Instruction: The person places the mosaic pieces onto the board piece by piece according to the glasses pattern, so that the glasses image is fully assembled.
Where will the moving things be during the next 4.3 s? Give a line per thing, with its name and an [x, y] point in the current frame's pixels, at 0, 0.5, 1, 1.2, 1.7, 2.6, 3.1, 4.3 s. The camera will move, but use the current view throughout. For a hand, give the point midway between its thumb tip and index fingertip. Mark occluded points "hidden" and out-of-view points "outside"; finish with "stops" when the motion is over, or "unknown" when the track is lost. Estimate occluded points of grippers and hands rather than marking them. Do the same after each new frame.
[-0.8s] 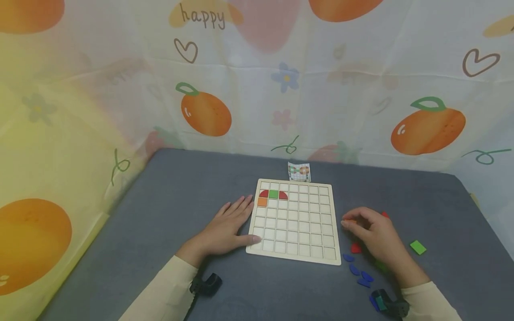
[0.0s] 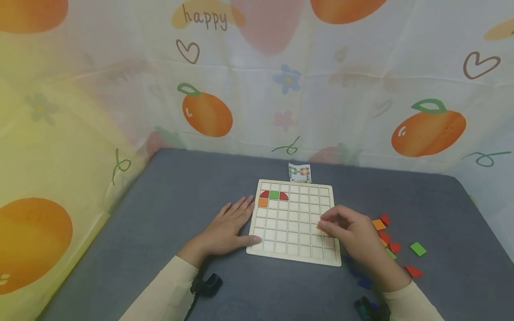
orange square tile: [322, 224] [303, 205] [288, 197] [286, 201] [284, 204] stops
right hand: [314, 223] [296, 202] [284, 196] [283, 197] [281, 201] [281, 200] [281, 198] [312, 182]

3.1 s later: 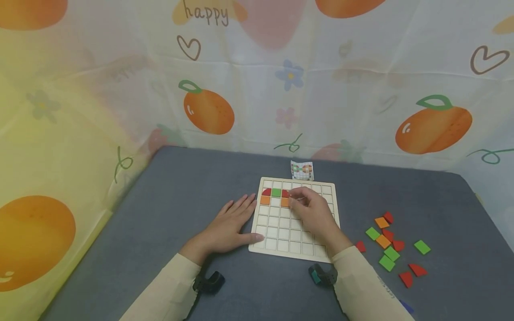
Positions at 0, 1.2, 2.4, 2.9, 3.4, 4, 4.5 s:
red quarter-circle tile: [388, 218] [388, 218] [388, 218] [388, 218] [388, 218] [382, 216] [370, 215]
orange square tile: [381, 223] [381, 223] [381, 223] [381, 223] [381, 223] [376, 221] [371, 220]
right hand: [283, 196] [315, 180] [388, 191] [392, 200] [380, 213] [374, 216] [372, 220]

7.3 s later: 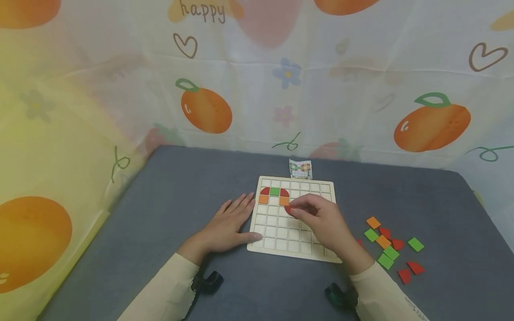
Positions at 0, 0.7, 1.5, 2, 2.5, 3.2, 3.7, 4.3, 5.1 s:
red quarter-circle tile: [288, 210] [263, 209] stops
right hand: [284, 210] [260, 206] [259, 206] [258, 202] [274, 186] [319, 183] [365, 188] [372, 204] [364, 217]

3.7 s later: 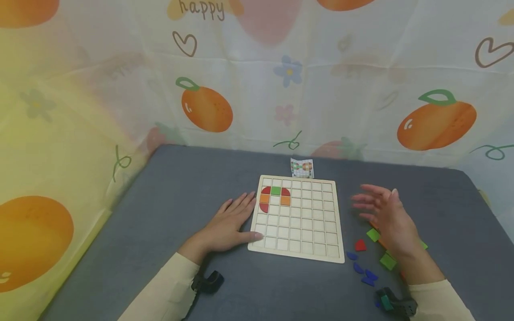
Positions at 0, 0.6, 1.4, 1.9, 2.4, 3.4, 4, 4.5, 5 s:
orange square tile: [376, 222] [376, 222] [377, 220] [376, 212] [357, 212] [280, 199] [274, 208] stops
right hand: [367, 187] [374, 204] [366, 216] [368, 210] [350, 209] [277, 198] [272, 206] [270, 206] [281, 186]

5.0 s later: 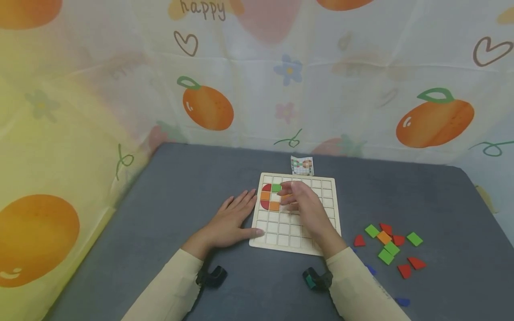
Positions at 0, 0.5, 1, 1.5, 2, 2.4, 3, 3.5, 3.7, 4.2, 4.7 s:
red quarter-circle tile: [359, 241] [359, 241] [359, 241] [359, 241] [359, 241] [359, 236] [362, 227] [361, 218] [357, 216] [328, 203] [302, 198]
right hand: [281, 184] [305, 175] [336, 179] [364, 194] [350, 219] [347, 232] [348, 228] [349, 219] [345, 217] [322, 202] [298, 197]

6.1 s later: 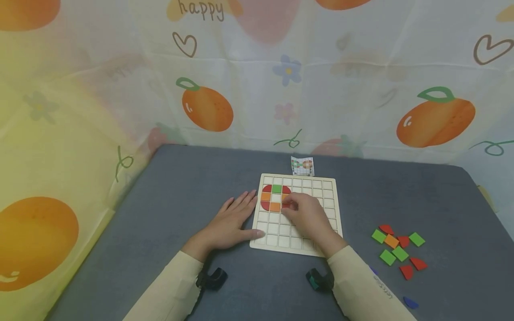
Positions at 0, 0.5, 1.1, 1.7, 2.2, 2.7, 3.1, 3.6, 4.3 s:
right hand: [276, 208] [277, 202] [291, 188] [329, 186] [368, 197] [373, 212] [366, 226] [364, 230] [362, 226]

